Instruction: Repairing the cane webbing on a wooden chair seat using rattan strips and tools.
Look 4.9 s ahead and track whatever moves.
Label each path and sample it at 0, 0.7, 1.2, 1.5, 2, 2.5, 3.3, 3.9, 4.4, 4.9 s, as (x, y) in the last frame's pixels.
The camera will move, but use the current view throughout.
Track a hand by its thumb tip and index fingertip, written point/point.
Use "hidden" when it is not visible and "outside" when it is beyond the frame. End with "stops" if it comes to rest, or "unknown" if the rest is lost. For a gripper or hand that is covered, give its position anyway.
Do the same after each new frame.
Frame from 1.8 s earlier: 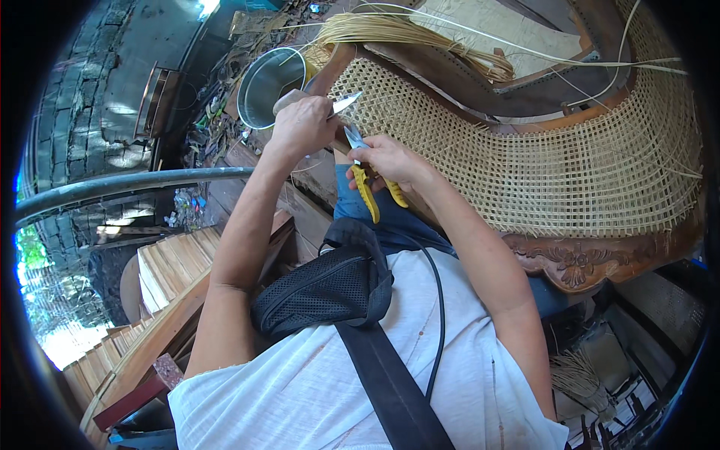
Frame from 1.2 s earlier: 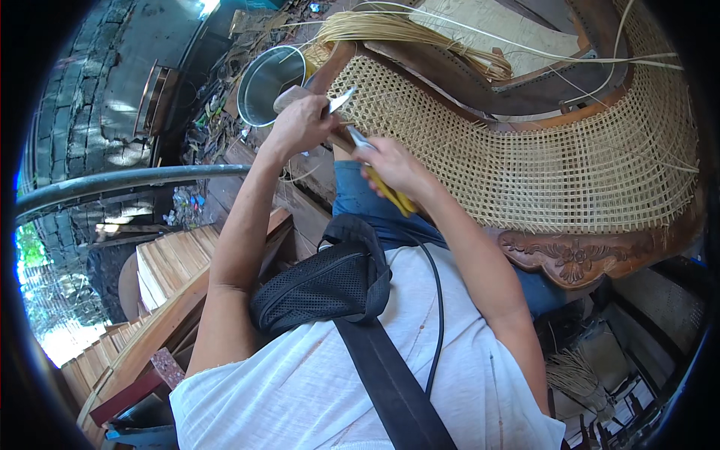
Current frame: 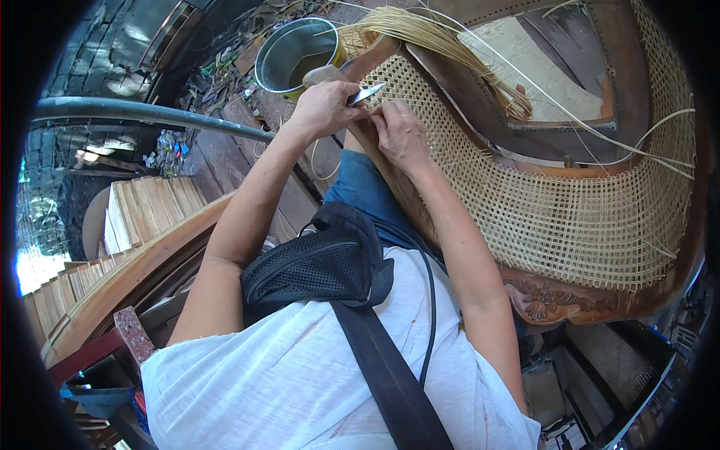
small metal knife: (361, 96) (378, 98) (358, 84) (354, 84) (359, 81) (374, 95) (426, 146) (411, 103) (500, 109) (460, 113)
thin rattan strip: (318, 171) (314, 168) (322, 156) (321, 154) (321, 156) (333, 154) (405, 160) (379, 106) (388, 119) (419, 101)
left hand: (365, 111)/(353, 105) (373, 111)/(360, 110) (361, 101)/(356, 99) (356, 102)/(354, 98) (363, 98)/(355, 96) (364, 114)/(368, 112) (388, 160)/(392, 158) (363, 113)/(363, 118) (305, 141)/(302, 147) (396, 106)/(400, 110)
right hand: (376, 118)/(377, 113) (380, 116)/(382, 111) (385, 118)/(386, 113) (382, 119)/(388, 116) (380, 115)/(384, 113) (393, 132)/(386, 121) (407, 148)/(409, 155) (386, 112)/(388, 112) (475, 100)/(474, 106) (431, 94)/(429, 99)

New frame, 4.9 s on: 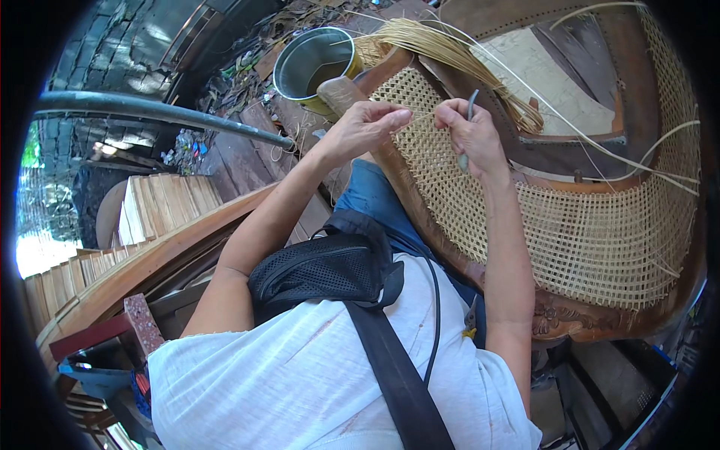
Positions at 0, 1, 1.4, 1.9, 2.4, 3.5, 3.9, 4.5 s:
small metal knife: (468, 126) (415, 124) (396, 124) (393, 126) (393, 127) (404, 119) (393, 128) (400, 128)
thin rattan strip: (423, 115) (318, 141) (377, 119) (380, 124) (381, 126) (386, 122) (378, 127) (376, 119)
left hand: (405, 118)/(409, 121) (336, 69)/(343, 69) (367, 120)/(366, 122) (371, 129)/(367, 130) (373, 132)/(369, 134) (383, 128)/(373, 130) (376, 132)/(370, 130) (370, 120)/(364, 117)
right hand: (440, 106)/(438, 111) (351, 215)/(364, 212) (404, 124)/(398, 121) (400, 123)/(400, 117) (397, 128)/(401, 120) (409, 122)/(413, 120) (395, 132)/(389, 121) (405, 129)/(408, 126)

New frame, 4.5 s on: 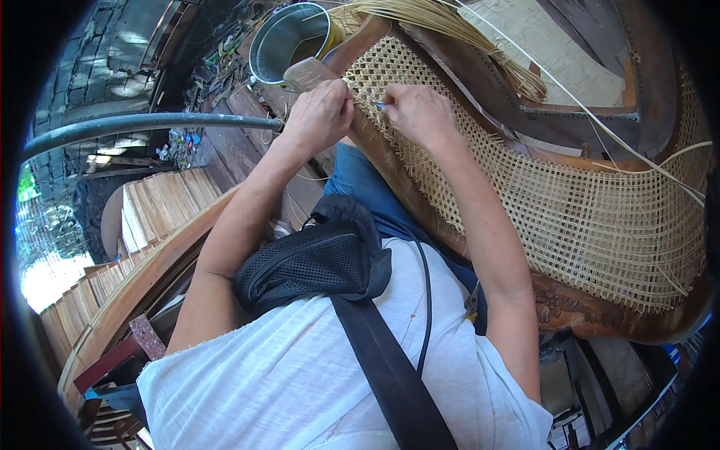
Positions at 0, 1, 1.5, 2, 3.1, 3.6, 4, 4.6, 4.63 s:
small metal knife: (384, 106) hidden hidden (387, 106) hidden (411, 104) (402, 107) (410, 103) (410, 103)
thin rattan strip: (356, 99) (363, 102) (449, 82) (366, 94) (434, 91) (404, 91) (380, 93) (392, 91) (393, 90)
left hand: (349, 101)/(342, 99) (352, 104)/(346, 101) (432, 87)/(433, 92) (359, 84)/(349, 85) (413, 95)/(412, 93) (390, 77)/(377, 78) (375, 83)/(366, 84) (387, 100)/(377, 96) (384, 99)/(376, 97)
right hand: (389, 107)/(393, 102) (371, 100)/(391, 101) (472, 83)/(478, 94) (401, 107)/(394, 103) (456, 96)/(470, 101) (415, 109)/(413, 105) (419, 111)/(417, 109) (392, 101)/(404, 104) (395, 102)/(407, 103)

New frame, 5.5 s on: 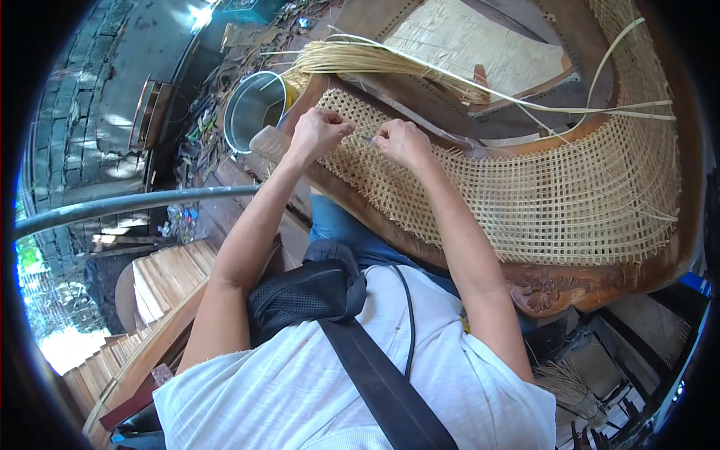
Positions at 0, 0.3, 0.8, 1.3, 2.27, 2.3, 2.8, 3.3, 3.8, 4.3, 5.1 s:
small metal knife: (371, 139) hidden hidden hidden (381, 140) (377, 144) hidden hidden hidden (415, 129) (414, 120)
thin rattan strip: (358, 134) (350, 143) (310, 164) (274, 185) (365, 137) (364, 139) (357, 140) (285, 175) (373, 125) (290, 178) (393, 126)
left hand: (349, 128)/(340, 130) (343, 137)/(333, 139) (348, 136)/(337, 126) (337, 144)/(333, 143) (358, 131)/(352, 135) (356, 134)/(350, 136) (348, 134)/(342, 135) (353, 145)/(353, 137) (353, 131)/(356, 123) (387, 131)/(388, 132) (383, 125)/(378, 127)
right hand: (373, 138)/(382, 141) (365, 149)/(370, 147) (354, 142)/(366, 143) (379, 141)/(392, 141) (379, 140)/(388, 140) (378, 143)/(385, 143) (369, 143)/(372, 142) (367, 144)/(388, 143) (395, 130)/(414, 132) (395, 128)/(395, 134) (405, 126)/(402, 126)

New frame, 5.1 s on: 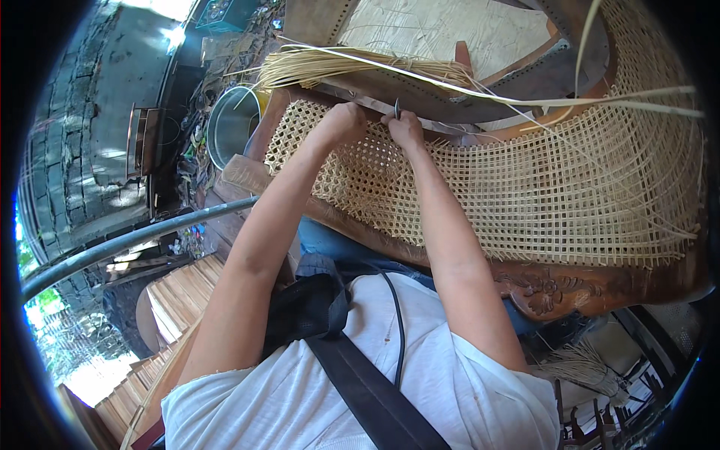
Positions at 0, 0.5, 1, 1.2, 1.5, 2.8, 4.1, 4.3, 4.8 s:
small metal knife: (397, 111) (410, 115) (352, 146) (351, 144) (351, 143) hidden (403, 116) (367, 136) (361, 134)
thin rattan strip: (375, 121) (381, 111) (339, 141) hidden hidden hidden (273, 188) (357, 131) (357, 130)
left hand: (362, 123)/(358, 125) (376, 115)/(370, 119) (331, 138)/(325, 135) (331, 136)/(323, 134) (334, 137)/(329, 135) (342, 130)/(334, 136) (372, 117)/(365, 120) (353, 126)/(344, 126) (350, 131)/(342, 135)
right hand: (387, 119)/(385, 119) (386, 101)/(388, 108) (368, 141)/(366, 139) (359, 142)/(359, 137) (357, 141)/(361, 137) (365, 134)/(363, 130) (387, 120)/(403, 125) (382, 137)/(381, 134) (374, 137)/(375, 132)

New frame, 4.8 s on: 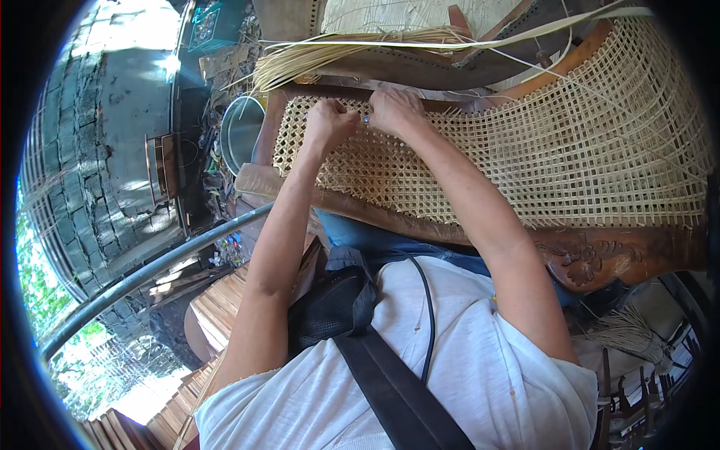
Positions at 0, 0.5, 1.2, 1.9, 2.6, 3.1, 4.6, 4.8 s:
small metal knife: (368, 118) hidden hidden (390, 114) hidden hidden hidden hidden
thin rattan strip: (363, 115) (363, 114) (395, 99) (379, 107) (321, 155) (283, 193) (384, 101) (394, 98)
left hand: (355, 117)/(348, 123) (355, 117)/(353, 117) (359, 163)/(340, 140) (368, 103)/(364, 109) (367, 112)/(362, 110) (374, 102)/(369, 101) (370, 110)/(367, 108) (404, 141)/(401, 131)
right hand: (381, 118)/(381, 113) (368, 107)/(379, 94) (421, 92)/(433, 97) (399, 109)/(401, 107) (390, 111)/(386, 97) (395, 89)/(413, 88) (390, 90)/(411, 84) (424, 94)/(439, 97)

